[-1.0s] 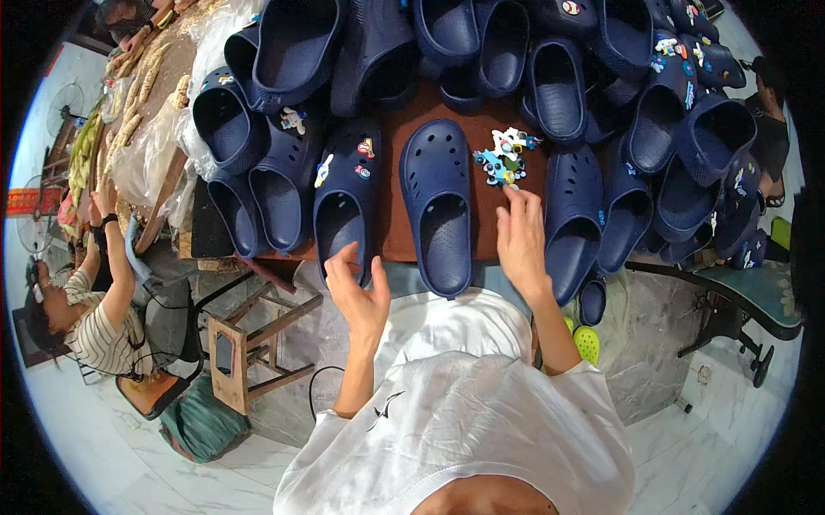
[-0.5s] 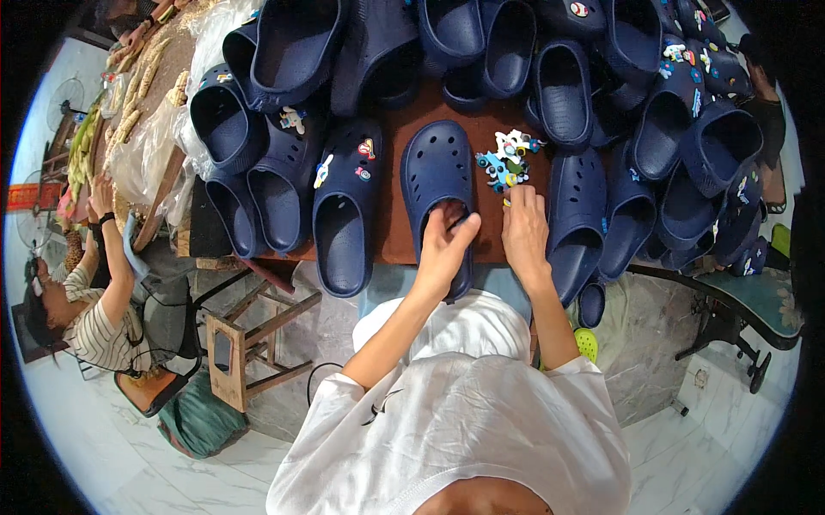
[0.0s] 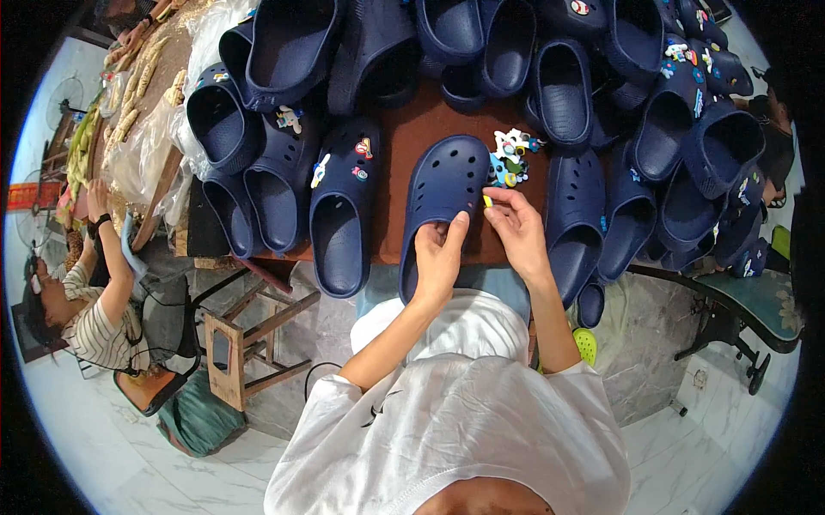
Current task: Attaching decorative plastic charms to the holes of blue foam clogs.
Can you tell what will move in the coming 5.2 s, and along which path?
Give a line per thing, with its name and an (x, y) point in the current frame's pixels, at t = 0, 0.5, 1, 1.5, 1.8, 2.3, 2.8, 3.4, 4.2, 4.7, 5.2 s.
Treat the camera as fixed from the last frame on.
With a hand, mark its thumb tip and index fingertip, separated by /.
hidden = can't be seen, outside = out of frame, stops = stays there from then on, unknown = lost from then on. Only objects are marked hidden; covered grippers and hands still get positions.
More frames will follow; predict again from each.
navy blue foam clog: (438, 212) (436, 217) (437, 218) (437, 218) (438, 220) (439, 225) (435, 223) (421, 202) stops
round yellow plastic charm: (487, 201) (482, 215) (483, 207) (477, 214) (475, 212) (473, 216) (470, 215) (453, 189) (454, 181) stops
left hand: (460, 210)/(465, 205) (461, 225)/(463, 214) (462, 226)/(462, 214) (461, 227)/(462, 215) (463, 230)/(462, 218) (461, 231)/(459, 219) (457, 230)/(456, 218) (444, 199)/(444, 190) (390, 305)/(387, 293) (373, 351)/(369, 350) (367, 355)/(367, 354)
right hand: (488, 212)/(488, 193) (489, 217)/(479, 206) (490, 213)/(488, 198) (484, 217)/(478, 203) (481, 216)/(475, 201) (475, 219)/(472, 207) (474, 225)/(477, 212) (459, 210)/(467, 189) (413, 312)/(416, 300) (392, 339)/(395, 334) (386, 347)/(391, 334)

